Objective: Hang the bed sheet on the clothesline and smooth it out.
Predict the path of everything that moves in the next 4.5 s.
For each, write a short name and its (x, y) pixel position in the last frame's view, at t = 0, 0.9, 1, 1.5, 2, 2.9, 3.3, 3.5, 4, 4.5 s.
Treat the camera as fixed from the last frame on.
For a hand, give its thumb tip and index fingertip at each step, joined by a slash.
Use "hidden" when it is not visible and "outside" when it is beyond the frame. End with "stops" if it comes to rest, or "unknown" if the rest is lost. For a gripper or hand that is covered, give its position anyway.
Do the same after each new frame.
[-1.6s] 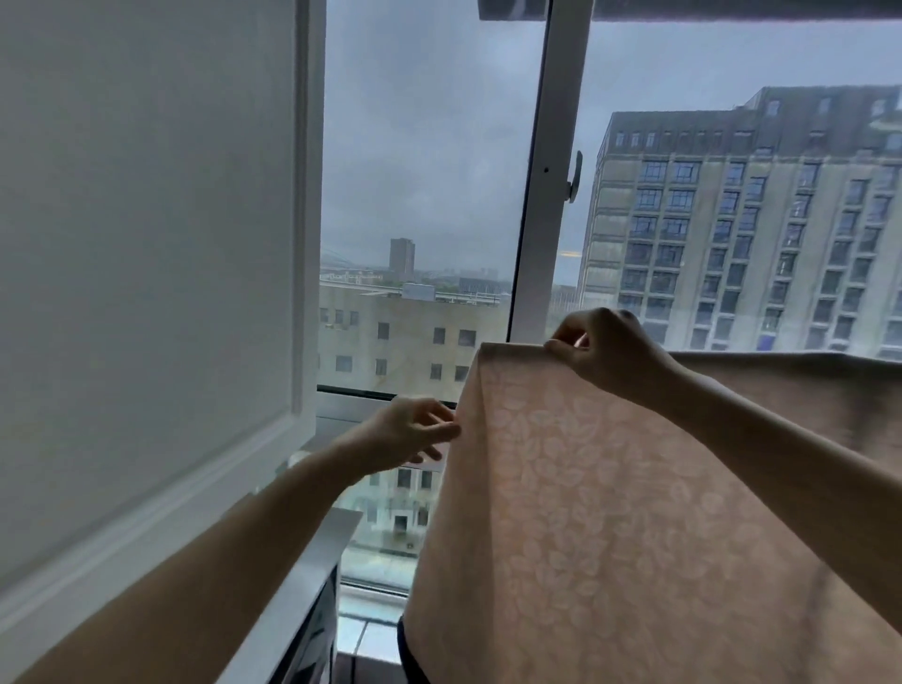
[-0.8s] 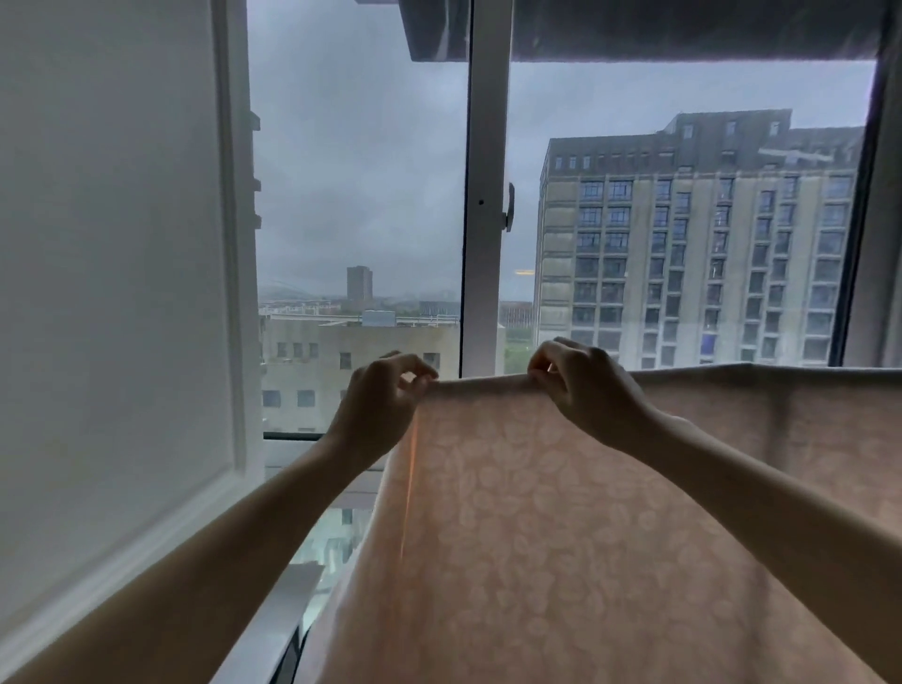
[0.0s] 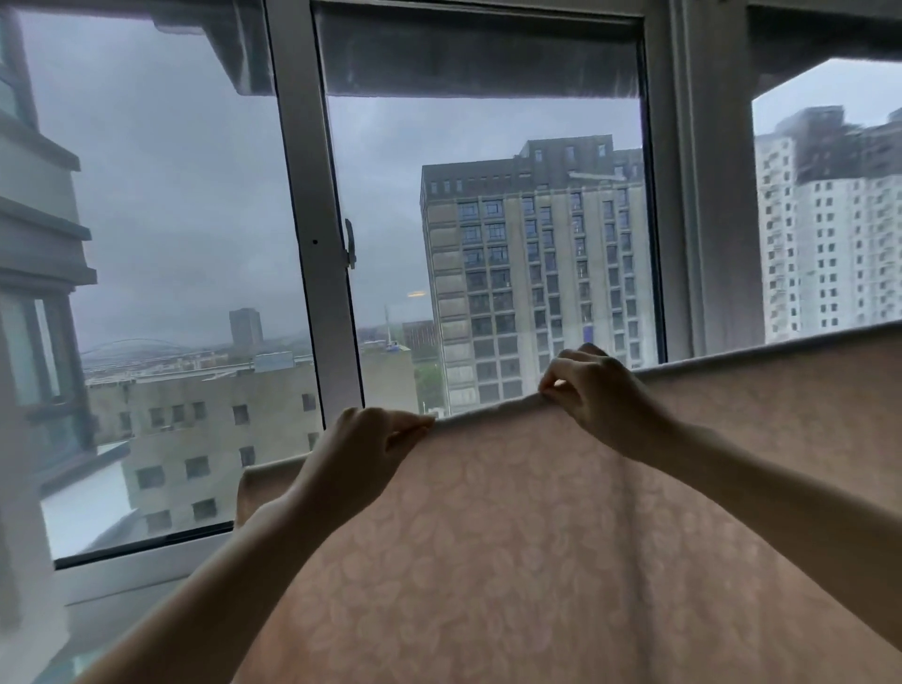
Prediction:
pink leaf-patterned bed sheet: (641, 543) (715, 514) (719, 515) (731, 499) (742, 497) (784, 474) (796, 485) (808, 488) (806, 492) (812, 468)
left hand: (427, 428)/(432, 412) (518, 396)/(521, 393) (526, 395)/(528, 392) (610, 371)/(614, 358) (619, 376)/(611, 366) (707, 370)/(707, 352) (702, 375)/(717, 350) (720, 370)/(722, 348) (724, 385)/(725, 355) (766, 369)/(767, 340)
right hand: (544, 393)/(542, 394) (638, 375)/(632, 368) (634, 368)/(631, 364) (652, 362)/(646, 360) (704, 361)/(696, 353) (744, 361)/(738, 353) (787, 351)/(780, 341) (790, 335)/(785, 336) (816, 340)/(806, 341) (844, 341)/(838, 340)

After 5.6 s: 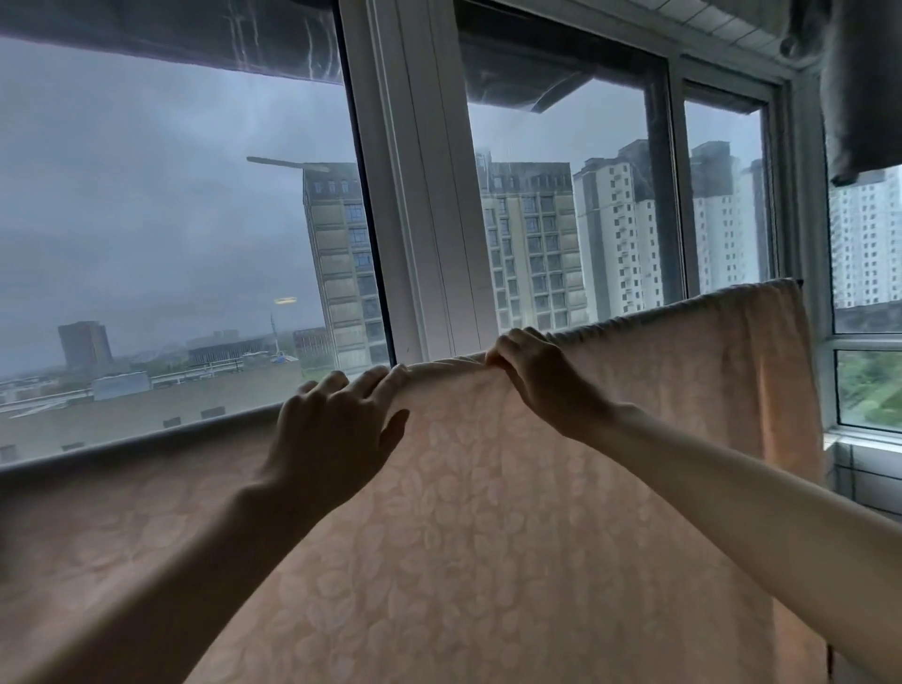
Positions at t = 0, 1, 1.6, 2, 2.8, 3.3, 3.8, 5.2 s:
pink leaf-patterned bed sheet: (444, 529) (476, 493) (492, 472) (501, 475) (527, 470) (558, 451) (582, 444) (615, 437)
left hand: (397, 415)/(392, 371) (433, 399)/(426, 361) (489, 385)/(468, 354) (489, 389)/(470, 353) (496, 381)/(475, 347) (535, 377)/(524, 339) (581, 358)/(557, 331) (616, 353)/(604, 321)
right hand: (498, 364)/(490, 364) (512, 331)/(506, 326) (545, 334)/(531, 335) (547, 329)/(544, 332) (607, 303)/(604, 306) (595, 323)/(594, 325) (614, 311)/(604, 317) (652, 306)/(644, 308)

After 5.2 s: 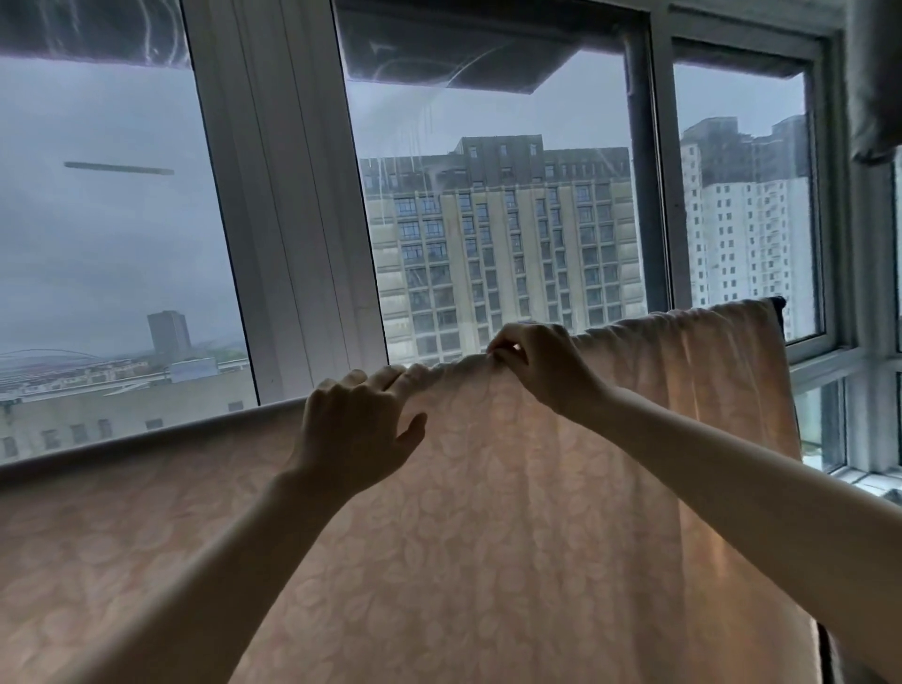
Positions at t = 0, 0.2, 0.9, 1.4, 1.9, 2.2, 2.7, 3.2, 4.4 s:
pink leaf-patterned bed sheet: (395, 543) (403, 546) (429, 528) (417, 529) (423, 525) (447, 504) (463, 493) (485, 478) (534, 451)
left hand: (420, 419)/(415, 371) (417, 421)/(411, 366) (492, 403)/(477, 357) (470, 410)/(457, 369) (478, 404)/(457, 362) (516, 394)/(496, 353) (515, 394)/(495, 352) (526, 385)/(503, 349) (564, 370)/(544, 340)
right hand: (497, 349)/(489, 351) (503, 333)/(500, 339) (535, 371)/(529, 369) (524, 346)/(519, 341) (567, 325)/(568, 333) (563, 333)/(561, 332) (583, 330)/(570, 326) (596, 318)/(593, 320) (645, 299)/(639, 298)

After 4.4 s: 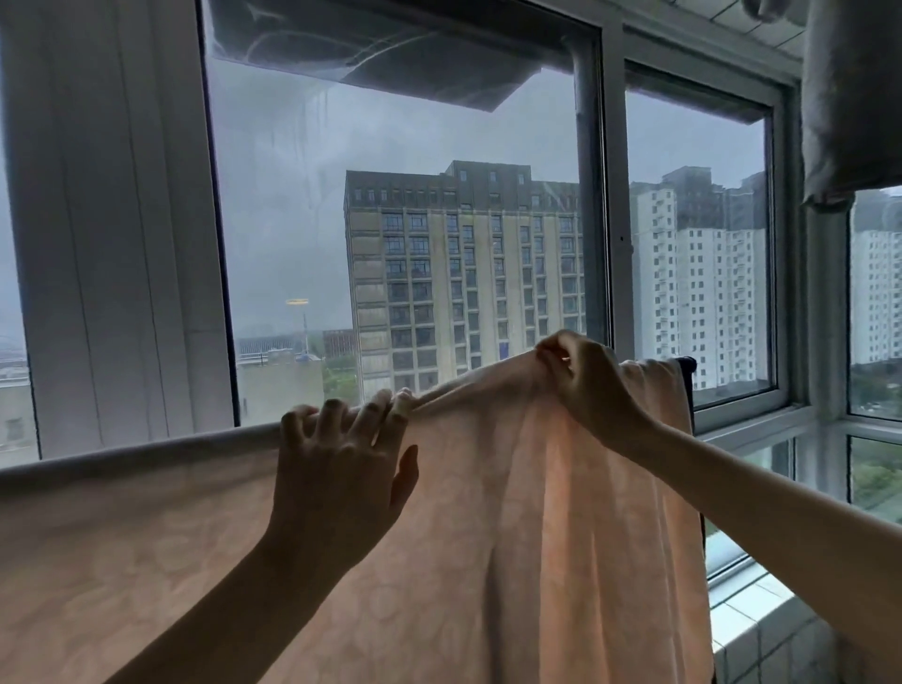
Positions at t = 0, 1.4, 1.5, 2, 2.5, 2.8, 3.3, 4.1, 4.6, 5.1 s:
pink leaf-patterned bed sheet: (345, 571) (409, 575) (415, 570) (439, 558) (478, 551) (497, 538) (511, 533) (569, 534) (583, 545) (578, 534)
left hand: (404, 450)/(389, 401) (476, 428)/(461, 373) (483, 427)/(468, 374) (485, 429)/(466, 373) (526, 420)/(503, 376) (562, 420)/(542, 377) (586, 417)/(569, 375) (645, 411)/(625, 365) (640, 413)/(626, 362) (633, 412)/(627, 360)
right hand: (539, 353)/(533, 350) (609, 343)/(603, 346) (613, 344)/(608, 348) (568, 370)/(562, 366) (581, 365)/(576, 362) (600, 371)/(589, 367) (623, 367)/(613, 363) (695, 354)/(688, 361) (690, 371)/(677, 370) (707, 354)/(701, 367)

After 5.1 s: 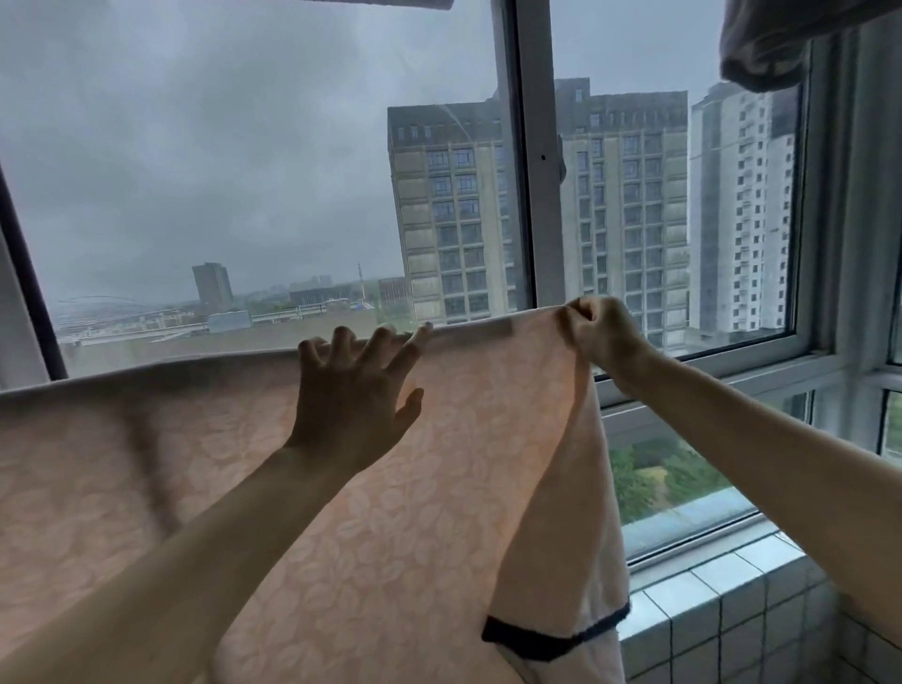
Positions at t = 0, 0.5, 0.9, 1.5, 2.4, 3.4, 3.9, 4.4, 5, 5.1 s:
pink leaf-patterned bed sheet: (310, 536) (323, 514) (327, 518) (349, 561) (229, 634) outside outside outside outside outside
left hand: (417, 388)/(414, 323) (420, 334)/(414, 339) (424, 322)/(424, 327) (413, 335)/(409, 339) (142, 425)/(89, 441) (145, 530)/(132, 533) (109, 550)/(102, 559) (95, 534)/(93, 544) outside outside
right hand: (563, 308)/(555, 324) (523, 328)/(512, 321) (505, 357)/(507, 361) (518, 339)/(514, 344) (430, 327)/(431, 329) (454, 361)/(450, 357) (356, 391)/(319, 344) (165, 426)/(96, 367) (181, 416)/(114, 367) (170, 419)/(107, 366)

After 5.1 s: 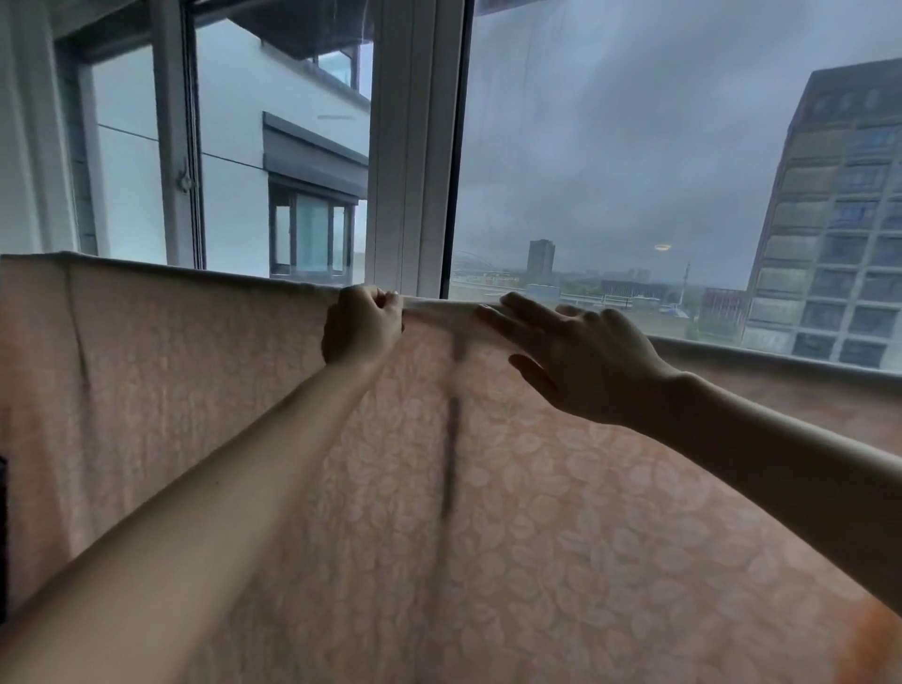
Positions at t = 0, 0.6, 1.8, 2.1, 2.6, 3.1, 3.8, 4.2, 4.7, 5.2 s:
pink leaf-patterned bed sheet: (381, 508) (327, 491) (286, 448) (294, 445) (266, 434) (228, 423) (227, 410) (218, 405) (197, 404) (196, 398)
left hand: (391, 290)/(396, 311) (364, 328)/(369, 353) (298, 301)/(306, 328) (296, 290)/(309, 323) (267, 269)/(270, 288) (233, 298)/(239, 323) (230, 260)/(227, 281) (210, 303)/(213, 317) (203, 294)/(208, 310) (193, 266)/(203, 282)
right hand: (511, 355)/(487, 299) (418, 342)/(391, 296) (355, 322)/(308, 287) (335, 319)/(290, 289) (327, 319)/(283, 291) (284, 316)/(249, 280) (279, 311)/(236, 286) (253, 321)/(230, 279) (221, 318)/(208, 277) (229, 325)/(223, 290)

